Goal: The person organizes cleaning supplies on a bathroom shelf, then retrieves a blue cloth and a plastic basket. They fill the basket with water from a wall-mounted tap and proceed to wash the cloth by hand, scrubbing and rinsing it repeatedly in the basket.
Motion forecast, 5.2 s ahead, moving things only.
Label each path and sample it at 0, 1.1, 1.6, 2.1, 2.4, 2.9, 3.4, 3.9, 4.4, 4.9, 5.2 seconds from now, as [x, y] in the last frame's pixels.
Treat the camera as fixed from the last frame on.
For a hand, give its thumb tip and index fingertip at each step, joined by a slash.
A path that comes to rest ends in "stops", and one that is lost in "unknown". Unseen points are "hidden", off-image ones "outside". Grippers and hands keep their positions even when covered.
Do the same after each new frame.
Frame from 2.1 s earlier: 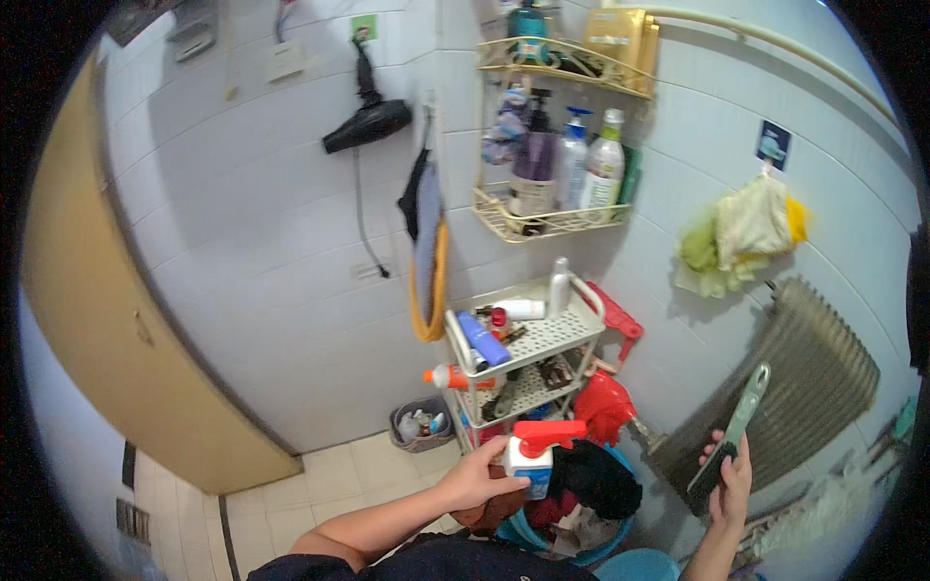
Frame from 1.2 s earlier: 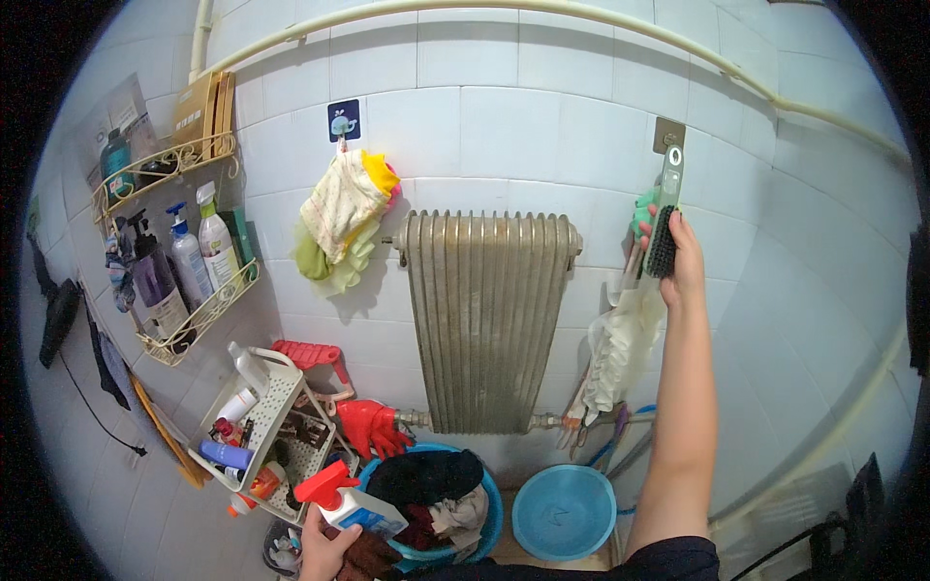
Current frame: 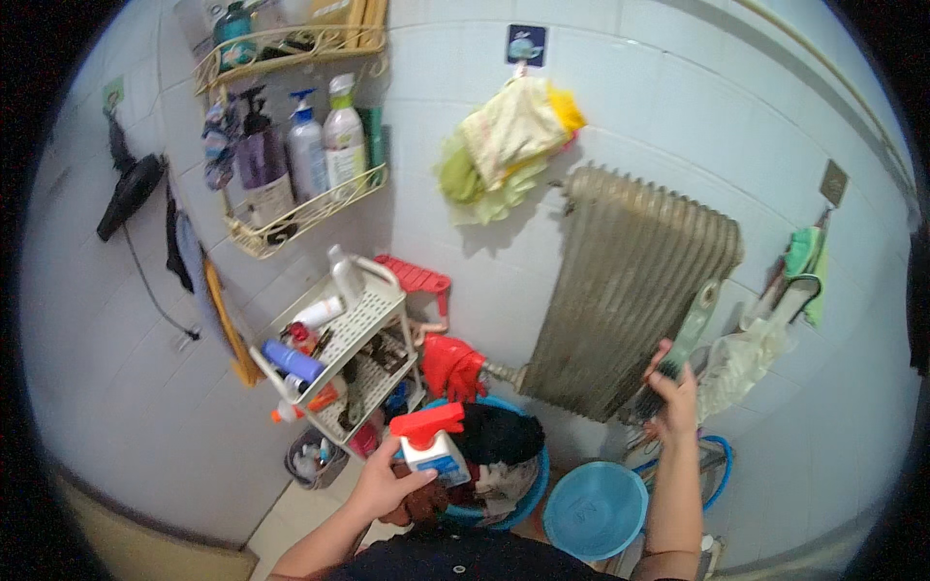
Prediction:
green scrub brush with black bristles: [683, 343] [446, 458] [491, 577] outside outside outside outside hidden hidden hidden hidden
white spray bottle with red trigger: [433, 450] [247, 419] [300, 474] outside outside outside outside hidden hidden hidden hidden
brown cloth: [417, 504] [281, 477] [314, 498] outside outside outside outside outside outside outside outside
left hand: [432, 476]/[419, 436] [293, 453]/[288, 421] [332, 484]/[341, 457] [432, 580]/[455, 555] outside outside outside outside outside outside outside
right hand: [654, 374]/[665, 344] [407, 477]/[425, 455] [451, 574]/[483, 566] outside outside outside outside unknown

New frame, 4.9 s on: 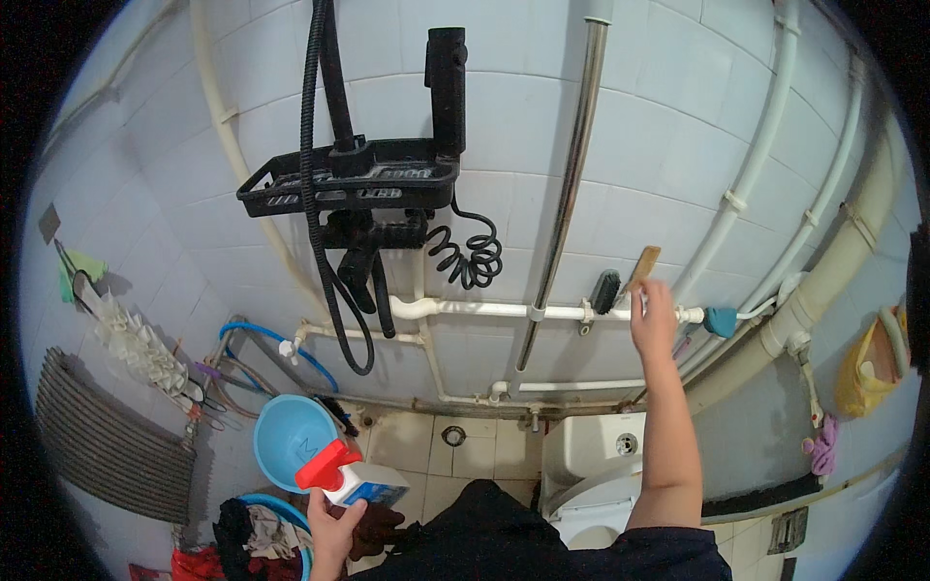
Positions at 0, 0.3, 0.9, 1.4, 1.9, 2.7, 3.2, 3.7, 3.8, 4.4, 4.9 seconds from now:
white spray bottle with red trigger: [360, 482] [314, 509] hidden hidden hidden hidden hidden hidden hidden hidden hidden
brown cloth: [376, 530] [355, 545] outside outside hidden hidden hidden hidden hidden hidden hidden
left hand: [363, 503]/[336, 477] [341, 520]/[317, 498] outside unknown
right hand: [638, 295]/[643, 279] [522, 424]/[527, 426] outside outside unknown

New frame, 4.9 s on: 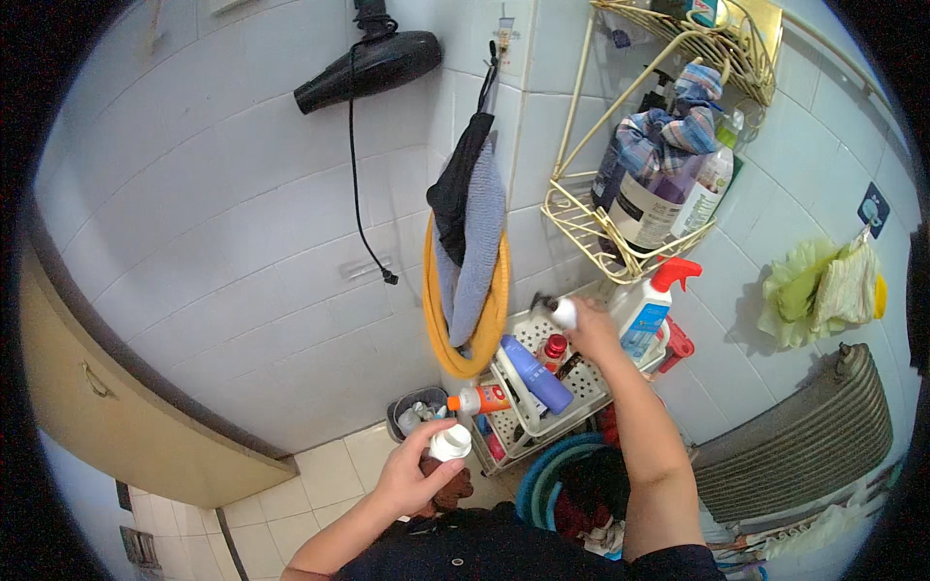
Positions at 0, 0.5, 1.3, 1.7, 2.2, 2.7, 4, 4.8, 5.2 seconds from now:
brown cloth: [448, 487] [462, 488] [468, 494] [477, 494] [467, 493] [463, 491] [459, 494] [468, 493] [462, 498]
small white jar: [450, 443] [466, 442] [475, 442] [485, 443] [467, 442] stops
white pump bottle with black top: [562, 312] [592, 292] [606, 302] stops
slim black cosmetic tube: [568, 365] [568, 365] [580, 369] [613, 363] [625, 363] stops
small red-capped bottle: [552, 352] [552, 352] [552, 352] [552, 352] [573, 350] [603, 343] stops
periwinkle blue bottle: [536, 375] [536, 375] [536, 375] [536, 375] [536, 375] [528, 369] [565, 304] [570, 308] [571, 309]
small dark bottle with white label: [538, 405] [538, 405] [538, 405] [538, 405] [538, 405] [538, 405] [538, 405] [538, 405] [549, 362]
left hand: [463, 462]/[452, 424] [475, 462]/[468, 423] [482, 464]/[477, 423] [488, 465]/[484, 425] [475, 464]/[467, 422] stops
right hand: [570, 331]/[571, 301] [571, 301]/[596, 292] [586, 376]/[586, 363] [628, 366]/[624, 358] [567, 345]/[567, 332] [534, 378]/[545, 355] [570, 301]/[571, 263] [573, 318]/[580, 268] [549, 365]/[560, 347]

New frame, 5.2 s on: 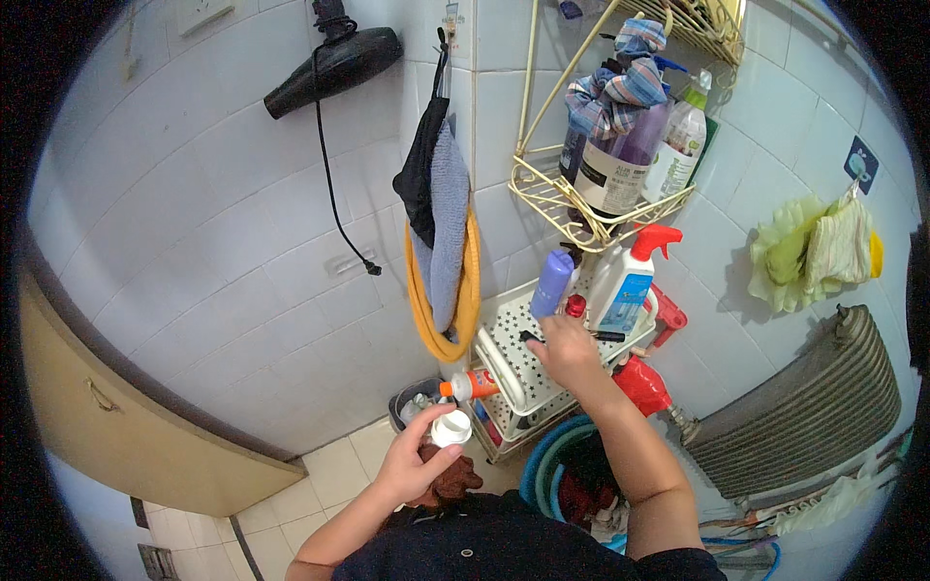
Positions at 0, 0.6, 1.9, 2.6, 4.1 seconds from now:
brown cloth: [450, 481] [460, 483] [451, 470] [554, 446] [492, 470]
small white jar: [450, 428] [461, 432] [445, 408] [451, 385] [404, 440]
small dark bottle with white label: [532, 340] [571, 351] [558, 317] stops
left hand: [460, 449]/[451, 409] [467, 454]/[460, 413] [452, 427]/[441, 386] [421, 374]/[464, 362] [428, 453]/[405, 433]
right hand: [534, 344]/[544, 325] [578, 319]/[550, 326] [557, 336]/[568, 318] [559, 455]/[554, 416] [506, 478]/[493, 439]

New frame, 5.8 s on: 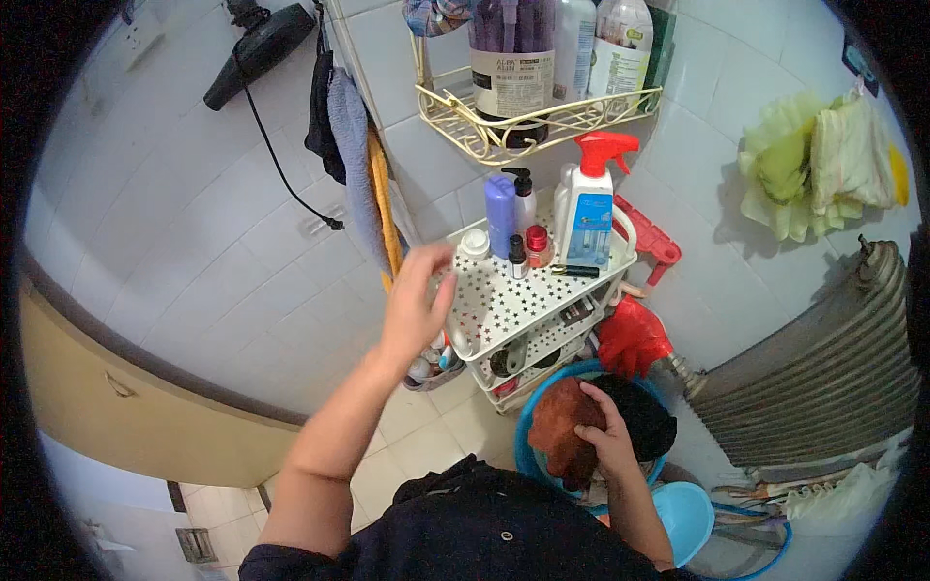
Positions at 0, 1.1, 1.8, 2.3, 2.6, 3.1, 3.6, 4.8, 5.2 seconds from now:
brown cloth: [564, 428] [419, 429] [552, 462] [529, 482] [528, 511] [568, 558] outside outside outside
gray-green scrub brush with dark bristles: hidden hidden [574, 405] [597, 487] [598, 543] outside outside outside hidden
left hand: [452, 278]/[451, 252] [400, 427]/[405, 402] [583, 437]/[587, 415] [568, 490]/[576, 482] [561, 521]/[587, 513] [593, 567]/[608, 557] outside outside outside
right hand: [576, 433]/[582, 386] [537, 335]/[545, 334] [584, 448]/[577, 441] [587, 502]/[618, 465] [597, 556]/[634, 543] outside unknown

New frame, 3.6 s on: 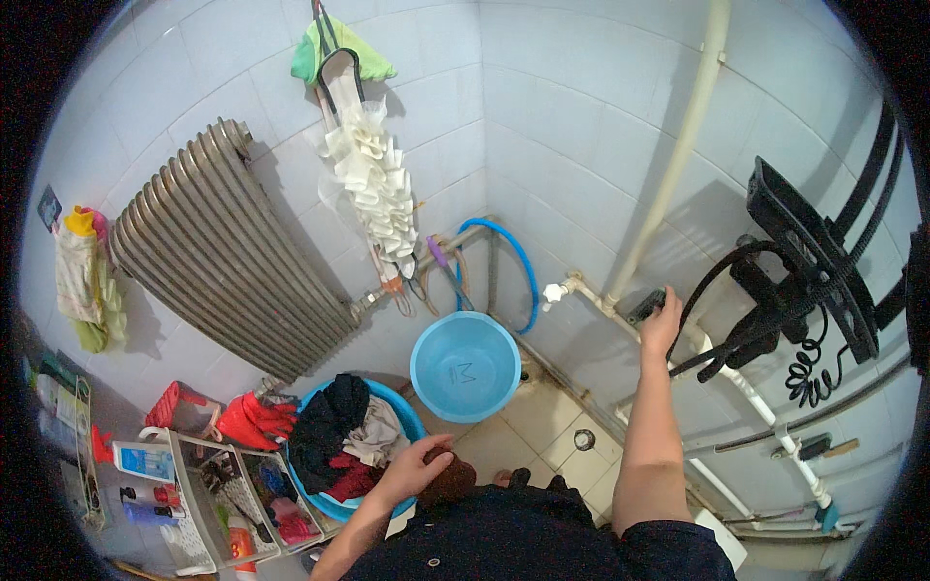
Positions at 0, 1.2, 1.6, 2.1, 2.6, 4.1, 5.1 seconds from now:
brown cloth: [448, 478] [445, 488] [470, 514] [540, 499] [556, 485] outside hidden
gray-green scrub brush with dark bristles: [647, 306] [607, 433] [768, 433] [775, 388] [777, 398] stops
left hand: [449, 457]/[448, 437] [455, 470]/[460, 450] [487, 497]/[497, 474] [556, 480]/[558, 456] [566, 467]/[567, 451] outside outside
right hand: [658, 306]/[669, 285] [618, 428]/[636, 406] [777, 445]/[799, 428] [783, 394]/[794, 377] [717, 448]/[735, 431] outside unknown

